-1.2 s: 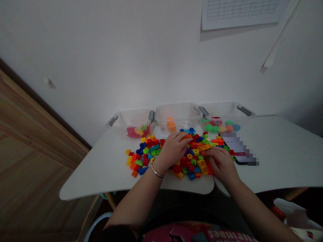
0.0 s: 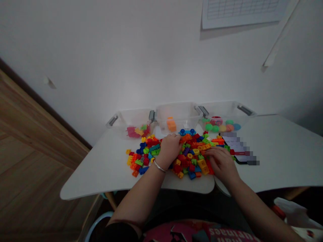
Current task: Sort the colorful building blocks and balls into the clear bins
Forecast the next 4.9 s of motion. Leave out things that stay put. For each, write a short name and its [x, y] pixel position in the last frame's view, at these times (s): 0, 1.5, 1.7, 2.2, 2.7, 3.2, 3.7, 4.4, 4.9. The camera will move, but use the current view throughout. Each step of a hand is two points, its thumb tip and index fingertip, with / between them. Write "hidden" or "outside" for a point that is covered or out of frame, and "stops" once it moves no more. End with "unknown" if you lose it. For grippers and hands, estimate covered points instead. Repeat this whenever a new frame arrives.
flat orange building piece: hidden [143, 119] [144, 128] stops
blue wheeled block: [187, 132] [187, 132] [187, 132] [187, 132] [189, 132] [193, 136] [195, 137] [183, 131] [137, 110]
left hand: [180, 143]/[181, 142] [139, 122]/[139, 121] [139, 123]/[140, 122] [165, 129]/[167, 124] [180, 138]/[188, 132] [181, 137]/[184, 136] [184, 137]/[187, 137] [173, 134]/[175, 134] [136, 120]/[135, 119]

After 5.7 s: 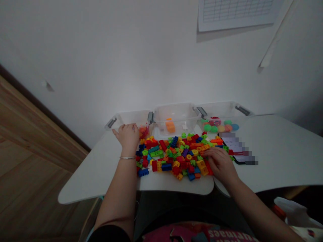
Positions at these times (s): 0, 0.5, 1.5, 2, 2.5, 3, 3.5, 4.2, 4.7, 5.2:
red animal-shaped block: [151, 144] [151, 144] [150, 142] [153, 137] [132, 117] [140, 118] [143, 125] stops
left hand: [135, 126]/[136, 126] [146, 126]/[145, 118] [149, 144]/[148, 139] [151, 139]/[153, 131] [138, 124]/[131, 120] [141, 124]/[140, 119] [142, 124]/[144, 122] [172, 144]/[175, 140] [176, 146]/[177, 143] [175, 146]/[174, 141]

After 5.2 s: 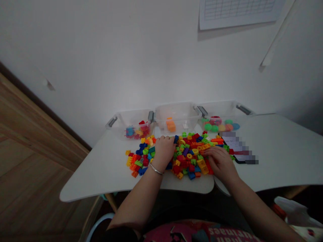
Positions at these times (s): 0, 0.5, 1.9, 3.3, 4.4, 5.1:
dark blue block: [176, 139] [175, 139] [138, 121] hidden hidden hidden
yellow block: [203, 166] [203, 166] [203, 166] [203, 166] [202, 164] [207, 157]
left hand: [175, 145]/[174, 140] [170, 142]/[172, 139] [136, 125]/[137, 121] [183, 166]/[182, 151] [189, 169]/[184, 155] [190, 170]/[184, 155]
right hand: [209, 156]/[204, 156] [210, 156]/[204, 156] [209, 156]/[204, 156] [210, 156]/[204, 155] [202, 166]/[201, 157] [210, 159]/[208, 150]

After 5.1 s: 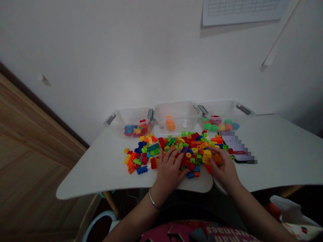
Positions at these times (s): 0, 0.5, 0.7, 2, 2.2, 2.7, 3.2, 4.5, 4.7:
yellow block: [207, 157] [216, 122] [207, 113] [183, 127] stops
orange animal-shaped block: hidden hidden hidden hidden hidden hidden hidden [203, 137] [206, 130]
right hand: [209, 158]/[208, 149] [216, 124]/[219, 117] [208, 115]/[213, 110] [191, 113]/[188, 111] [201, 119]/[197, 116] [198, 144]/[197, 140] [196, 145]/[195, 141] [202, 138]/[203, 136] [207, 131]/[213, 131]

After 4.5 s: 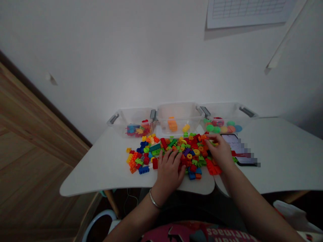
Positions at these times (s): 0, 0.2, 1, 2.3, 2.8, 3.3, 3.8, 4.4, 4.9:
orange animal-shaped block: [205, 138] [209, 131] [196, 111] [152, 117] [143, 125] [145, 130] stops
left hand: [183, 165]/[183, 154] [183, 165]/[183, 154] [183, 165]/[182, 154] [150, 124]/[148, 122] [138, 120]/[142, 118] [143, 121]/[145, 121] [163, 136]/[160, 123] [187, 167]/[185, 152] [184, 165]/[182, 152]
right hand: [205, 139]/[206, 137] [210, 132]/[216, 132] [197, 112]/[203, 113] [199, 153]/[197, 148] [202, 153]/[198, 150] [202, 152]/[199, 145] [203, 150]/[199, 146] [202, 149]/[200, 149] [209, 146]/[205, 143]

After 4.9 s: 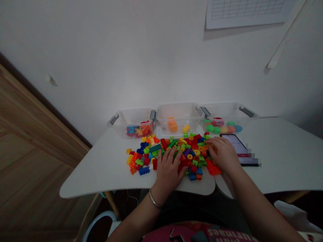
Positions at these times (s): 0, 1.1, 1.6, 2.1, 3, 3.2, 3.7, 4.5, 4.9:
small red block: hidden [198, 141] [201, 130] [194, 112] [180, 129] stops
red rectangular block: [197, 137] [197, 137] [197, 137] [197, 137] [197, 137] [197, 137] [198, 137] [209, 125] [210, 110]
right hand: [210, 146]/[205, 143] [195, 142]/[197, 140] [200, 133]/[201, 129] [195, 115]/[196, 111] [201, 120]/[198, 118] [204, 130]/[203, 128] [195, 139]/[199, 136] [206, 129]/[210, 119] [209, 116]/[221, 101]

